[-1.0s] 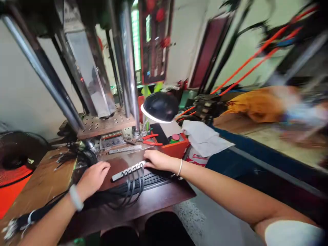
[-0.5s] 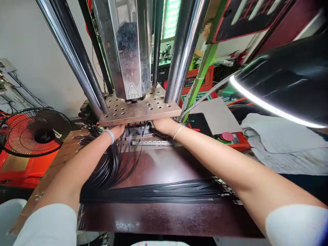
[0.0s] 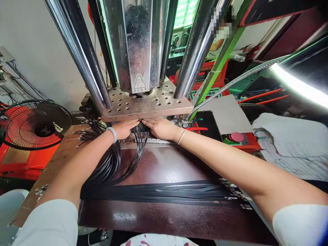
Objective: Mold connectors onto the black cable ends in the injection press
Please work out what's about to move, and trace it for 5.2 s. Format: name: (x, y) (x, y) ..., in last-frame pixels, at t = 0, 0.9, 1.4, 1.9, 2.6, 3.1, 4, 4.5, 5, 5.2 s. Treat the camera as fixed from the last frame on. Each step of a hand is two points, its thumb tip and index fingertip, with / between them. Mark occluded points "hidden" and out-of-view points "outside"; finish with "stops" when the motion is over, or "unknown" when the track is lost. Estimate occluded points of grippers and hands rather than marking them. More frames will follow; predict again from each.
slotted metal fixture bar: (157, 141) (157, 141) (157, 141) (157, 141) (157, 141) (157, 141) (167, 143) (161, 147) (199, 170) (199, 170)
left hand: (131, 129)/(140, 123) (123, 139)/(128, 132) unknown
right hand: (150, 128)/(143, 122) (173, 132)/(167, 123) (218, 223)/(203, 213) (218, 224)/(205, 217) (216, 224)/(200, 217) unknown

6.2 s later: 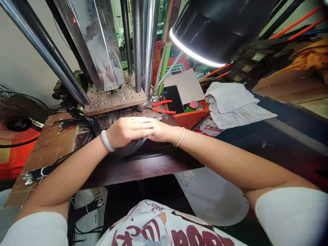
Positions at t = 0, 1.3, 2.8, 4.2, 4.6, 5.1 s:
small bunch of black cables: (128, 148) (134, 164) (134, 169) (135, 170) (135, 168) (133, 168)
left hand: (142, 133)/(148, 133) (133, 138)/(141, 140) (127, 138)/(135, 140) (126, 138)/(130, 139) (126, 140)/(130, 142) (120, 139)/(126, 135)

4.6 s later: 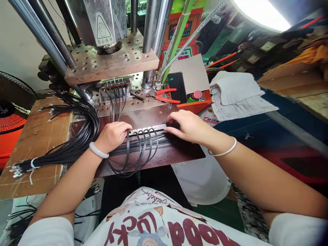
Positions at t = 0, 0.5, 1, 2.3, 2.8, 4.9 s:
slotted metal fixture bar: (115, 86) (115, 86) (115, 86) hidden (126, 105) (135, 113)
slotted metal fixture bar: (147, 129) (141, 128) (139, 131) (137, 131) stops
small bunch of black cables: (118, 109) (118, 109) (118, 109) hidden (127, 124) hidden
small bunch of black cables: (137, 159) (135, 158) (138, 160) (143, 155) (143, 155) (144, 158)
left hand: (127, 130)/(131, 131) (121, 128)/(128, 124) (122, 131)/(126, 129) unknown
right hand: (165, 131)/(167, 127) (175, 129)/(170, 127) (162, 121)/(160, 123) unknown

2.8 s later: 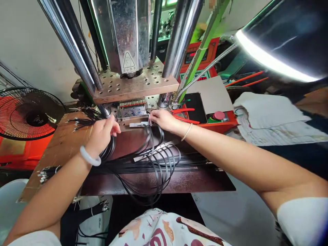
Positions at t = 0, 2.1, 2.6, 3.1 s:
slotted metal fixture bar: (143, 124) (152, 132) stops
slotted metal fixture bar: (153, 152) (153, 153) (137, 108) hidden
small bunch of black cables: (160, 179) (161, 182) (140, 138) (131, 139)
left hand: (111, 116)/(118, 131) (81, 120)/(72, 131) (122, 119)/(124, 116) unknown
right hand: (150, 118)/(152, 123) (174, 148)/(170, 146) (157, 110)/(153, 110) (146, 110)/(138, 106)

